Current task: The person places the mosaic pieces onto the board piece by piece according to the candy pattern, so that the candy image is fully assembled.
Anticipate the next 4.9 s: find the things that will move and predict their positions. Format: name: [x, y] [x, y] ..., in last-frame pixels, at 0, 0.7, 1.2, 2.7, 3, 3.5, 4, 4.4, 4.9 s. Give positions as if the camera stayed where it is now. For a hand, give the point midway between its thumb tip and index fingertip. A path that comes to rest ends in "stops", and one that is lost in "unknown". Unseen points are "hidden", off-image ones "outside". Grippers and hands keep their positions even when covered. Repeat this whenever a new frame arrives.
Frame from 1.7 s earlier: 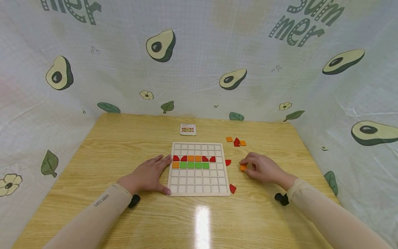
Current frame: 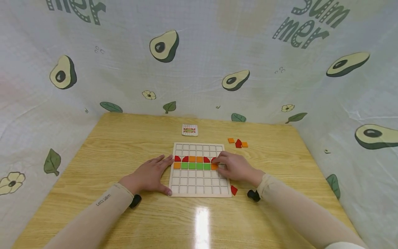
right hand: [217, 168] [242, 163] [232, 166] stops

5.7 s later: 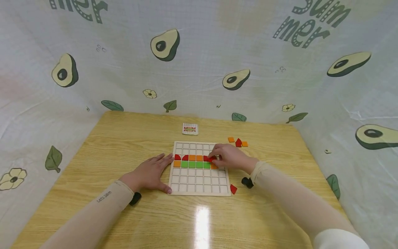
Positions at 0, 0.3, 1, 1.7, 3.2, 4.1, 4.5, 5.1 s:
red quarter-circle tile: [211, 160] [188, 165] [176, 172] stops
red quarter-circle tile: [233, 189] [233, 189] hidden hidden [233, 182] [234, 180] [235, 178] [236, 175]
right hand: [211, 162] [188, 168] [176, 173] [177, 171] [235, 186] [235, 183] [237, 181] [238, 178]

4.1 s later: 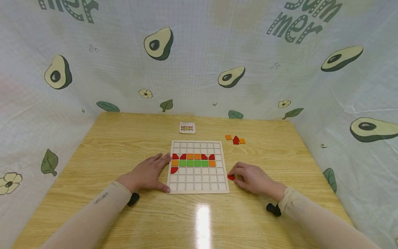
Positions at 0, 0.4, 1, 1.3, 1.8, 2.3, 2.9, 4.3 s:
red quarter-circle tile: [231, 178] [233, 175] [234, 172] [232, 166] [216, 160] [191, 163] [182, 169] [183, 170]
right hand: [233, 180] [235, 179] [236, 175] [234, 170] [217, 162] [192, 167] [181, 172] [238, 153]

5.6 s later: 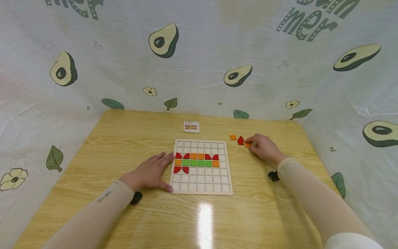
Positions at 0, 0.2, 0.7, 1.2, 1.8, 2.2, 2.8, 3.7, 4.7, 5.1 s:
orange square tile: [248, 145] [248, 147] [240, 154] [217, 159] [198, 165] [193, 170] stops
right hand: [251, 145] [251, 148] [241, 156] [217, 161] [197, 167] [192, 172] [193, 173] [235, 154] [236, 139] [235, 140]

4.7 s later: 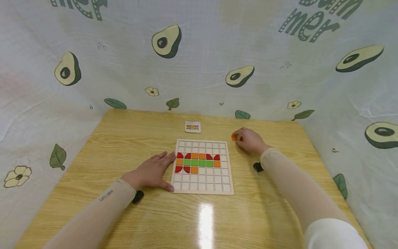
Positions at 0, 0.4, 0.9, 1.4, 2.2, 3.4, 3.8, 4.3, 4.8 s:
orange square tile: [234, 138] [234, 140] [234, 140] [235, 143] [215, 163] [202, 171] stops
right hand: [237, 139] [236, 141] [236, 141] [237, 144] [215, 164] [201, 173] [213, 168] [239, 157] [244, 149]

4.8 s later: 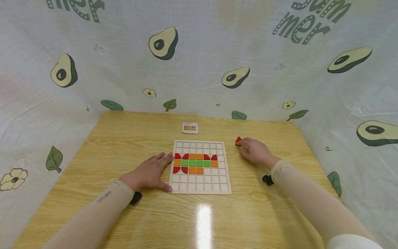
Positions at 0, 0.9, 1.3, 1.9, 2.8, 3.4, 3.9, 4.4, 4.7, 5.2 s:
red quarter-circle tile: [238, 143] [238, 148] [237, 155] [235, 157] stops
right hand: [241, 149] [240, 150] [239, 156] [237, 158] stops

